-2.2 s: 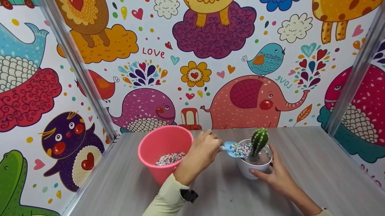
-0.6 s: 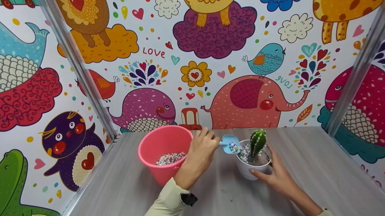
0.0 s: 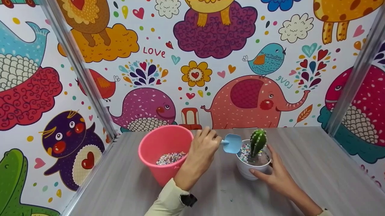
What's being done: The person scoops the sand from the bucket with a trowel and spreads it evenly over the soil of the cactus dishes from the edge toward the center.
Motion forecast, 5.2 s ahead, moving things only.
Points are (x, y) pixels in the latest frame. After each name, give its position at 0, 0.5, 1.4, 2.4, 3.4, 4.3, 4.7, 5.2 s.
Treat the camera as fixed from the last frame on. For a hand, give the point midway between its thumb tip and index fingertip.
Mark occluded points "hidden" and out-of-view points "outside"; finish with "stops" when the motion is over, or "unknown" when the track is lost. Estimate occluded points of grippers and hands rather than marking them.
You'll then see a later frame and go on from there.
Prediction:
light blue plastic trowel: (226, 143) (224, 142) (207, 140) (167, 145) (167, 151) (161, 160) stops
left hand: (220, 145) (218, 143) (200, 144) (158, 149) (159, 155) (154, 156) (155, 155) (155, 158)
right hand: (259, 158) (260, 158) (268, 144) (219, 157) (188, 144) stops

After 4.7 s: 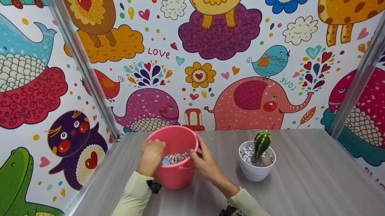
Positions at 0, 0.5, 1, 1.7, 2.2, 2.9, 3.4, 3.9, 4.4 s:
light blue plastic trowel: (165, 160) (167, 158) (168, 158) (174, 156) (176, 155) (173, 149) (172, 148) stops
left hand: (159, 155) (159, 158) (160, 156) (166, 159) (168, 157) (165, 153) (164, 153) stops
right hand: (192, 144) (191, 144) (192, 144) (191, 144) (191, 144) (192, 144) (192, 145) (193, 145) (202, 152)

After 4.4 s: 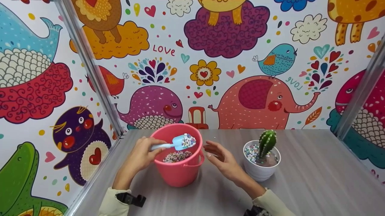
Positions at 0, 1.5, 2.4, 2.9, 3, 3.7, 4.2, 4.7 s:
light blue plastic trowel: (174, 145) (193, 142) (219, 146) (229, 151) (230, 151) (234, 153) (234, 153) (229, 150)
left hand: (166, 151) (185, 147) (211, 151) (222, 155) (224, 155) (229, 156) (230, 156) (226, 153)
right hand: (206, 151) (265, 162) (271, 155) (268, 160) stops

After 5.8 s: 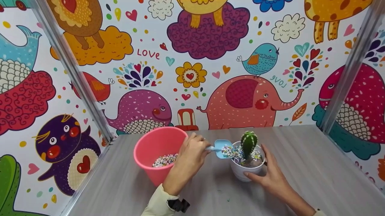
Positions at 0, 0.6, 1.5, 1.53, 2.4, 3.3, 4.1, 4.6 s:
light blue plastic trowel: (217, 149) (214, 148) (219, 155) (219, 155) (220, 154) (217, 150) (213, 145) (206, 143)
left hand: (213, 152) (210, 152) (216, 158) (216, 158) (217, 157) (214, 152) (209, 148) (200, 147)

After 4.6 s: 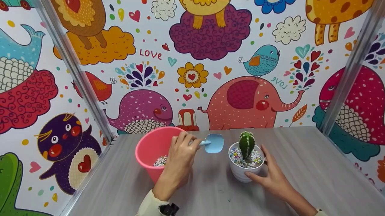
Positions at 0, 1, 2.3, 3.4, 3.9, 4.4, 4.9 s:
light blue plastic trowel: (208, 143) (170, 143) (165, 158) (162, 160) (165, 157) (166, 155) (167, 154)
left hand: (202, 147) (161, 149) (157, 160) (154, 162) (158, 158) stops
right hand: (253, 160) (241, 162) (184, 145) stops

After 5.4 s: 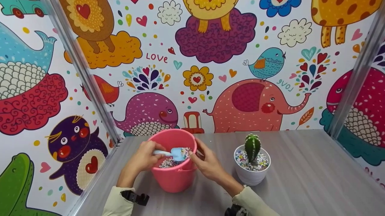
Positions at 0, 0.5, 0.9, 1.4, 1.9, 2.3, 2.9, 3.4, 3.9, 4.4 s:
light blue plastic trowel: (172, 154) (169, 153) (170, 151) (170, 150) (172, 149) (178, 150) (198, 153) (211, 155) (219, 154) (219, 152)
left hand: (165, 157) (161, 157) (161, 156) (160, 155) (163, 155) (168, 155) (189, 158) (203, 160) (213, 158) (214, 157)
right hand: (191, 147) (191, 147) (191, 148) (203, 155) (223, 164) (242, 169) (267, 157) (263, 155) (258, 160) (257, 161)

